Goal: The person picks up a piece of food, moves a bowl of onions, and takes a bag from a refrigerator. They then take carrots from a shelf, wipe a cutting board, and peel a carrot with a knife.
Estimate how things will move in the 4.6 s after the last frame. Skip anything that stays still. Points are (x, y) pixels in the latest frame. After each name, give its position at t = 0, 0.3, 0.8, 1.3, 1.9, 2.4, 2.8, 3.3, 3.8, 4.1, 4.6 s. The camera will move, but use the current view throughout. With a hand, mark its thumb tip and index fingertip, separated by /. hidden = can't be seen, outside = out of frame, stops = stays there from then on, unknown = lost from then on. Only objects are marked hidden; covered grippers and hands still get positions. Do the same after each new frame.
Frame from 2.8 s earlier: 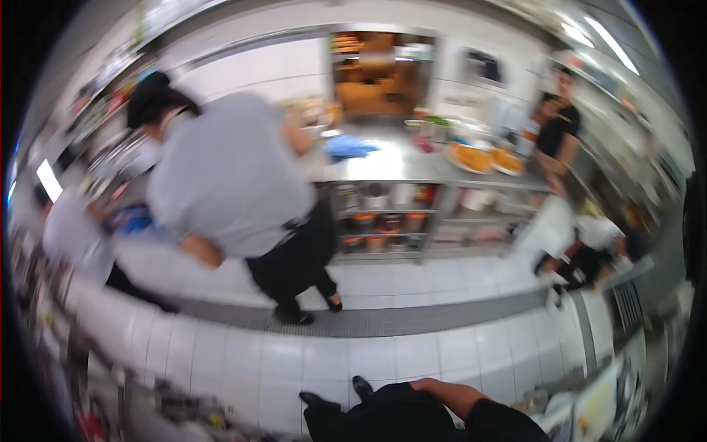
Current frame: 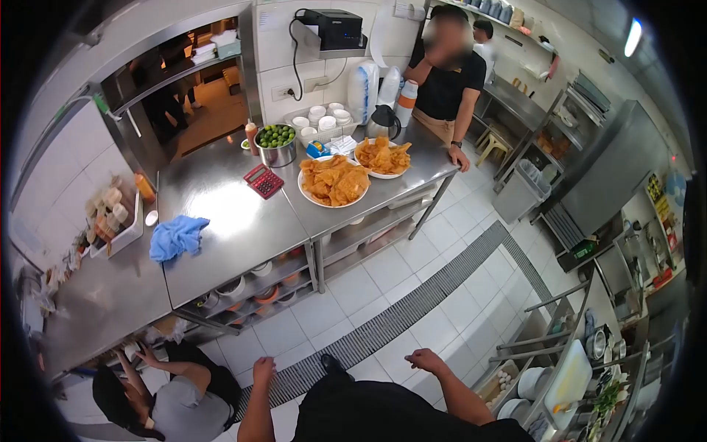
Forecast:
golden fried chip: hidden hidden hidden hidden hidden hidden (312, 161) (315, 159) (304, 142) (297, 126) hidden
left hand: (271, 358)/(273, 359) (283, 282)/(279, 277) (274, 243)/(262, 236) (267, 232)/(257, 232) (264, 232)/(255, 230) (264, 231)/(257, 229) (263, 230)/(256, 228) (264, 231)/(256, 229) (263, 231)/(255, 228) (263, 231)/(255, 229) (275, 315)/(270, 317)
right hand: (406, 357)/(411, 364) (410, 344)/(411, 347) (413, 267)/(414, 272) (386, 231)/(387, 236) (354, 143)/(355, 146) (303, 154)/(302, 155) (303, 158)/(302, 160) (309, 154)/(307, 154) (307, 132)/(307, 134) (306, 118)/(303, 118) (393, 120)/(392, 121)

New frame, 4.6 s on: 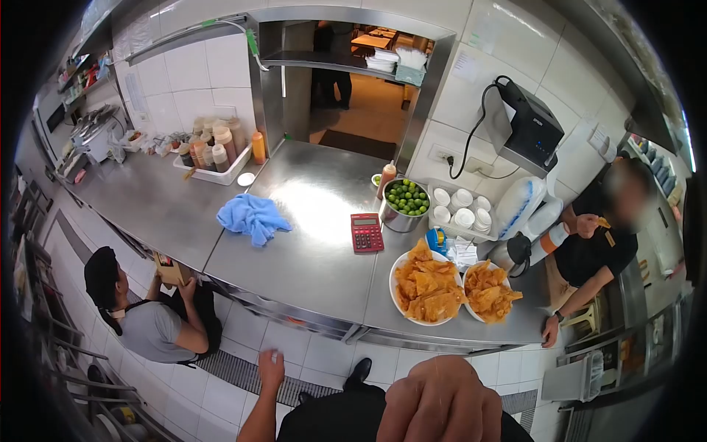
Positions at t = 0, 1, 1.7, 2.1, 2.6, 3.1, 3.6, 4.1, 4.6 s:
blue cloth: (253, 218) (253, 218) (252, 246) (260, 266) (264, 255) (276, 272) stops
left hand: (279, 354)/(275, 351) (236, 377)/(238, 380) (241, 275)/(234, 263) (257, 286)/(257, 281) (251, 278)/(248, 261) (267, 336)/(275, 313) (191, 361)/(192, 354) (225, 363)/(225, 351) (197, 403)/(192, 394)
right hand: outside (271, 294)/(272, 285) (256, 253)/(251, 264) (272, 267)/(276, 270) (255, 249)/(247, 253) (299, 226)/(297, 224) (379, 244)/(364, 236) (266, 306)/(268, 305) outside

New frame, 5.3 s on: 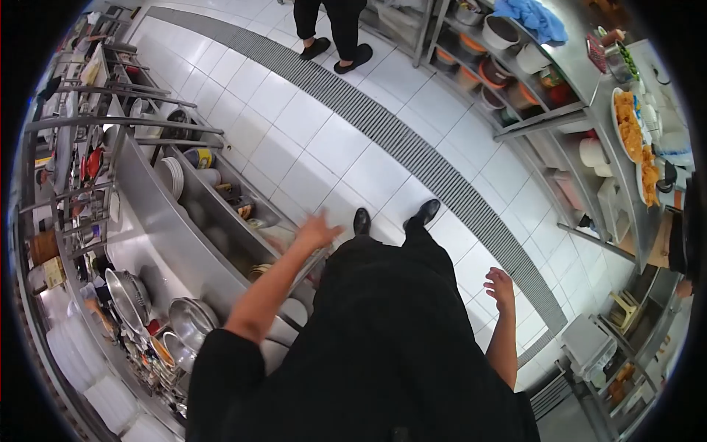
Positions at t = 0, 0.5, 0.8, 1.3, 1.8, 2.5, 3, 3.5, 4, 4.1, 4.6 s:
left hand: (333, 227)/(320, 206) (281, 224)/(276, 211) (282, 209)/(284, 203) (253, 158)/(296, 161) (296, 261)/(295, 263) outside outside (197, 229)/(189, 224) (207, 234)/(202, 233) (206, 234)/(201, 233) (211, 229)/(203, 228)
right hand: (490, 274)/(490, 268) (440, 304)/(440, 301) (443, 286)/(445, 285) (447, 278)/(448, 275) (416, 321)/(414, 321) (433, 285)/(432, 282) (426, 297)/(425, 296) (432, 363)/(440, 364) (407, 365)/(411, 364) (407, 351)/(414, 351) (394, 321)/(399, 320)

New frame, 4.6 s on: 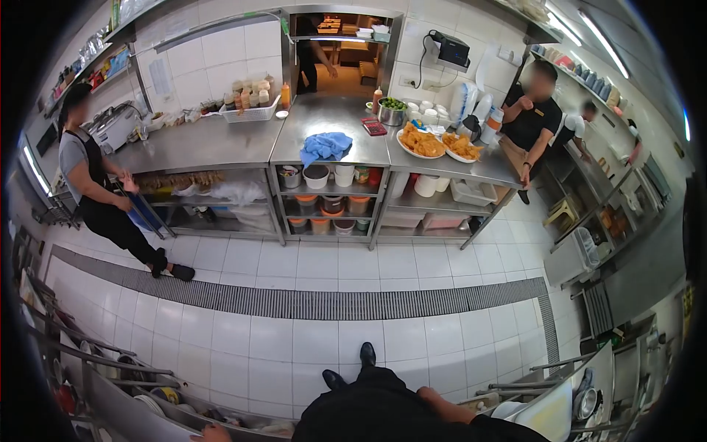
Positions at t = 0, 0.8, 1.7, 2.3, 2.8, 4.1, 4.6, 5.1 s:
right hand: (414, 399)/(417, 397) (397, 365)/(398, 366) stops

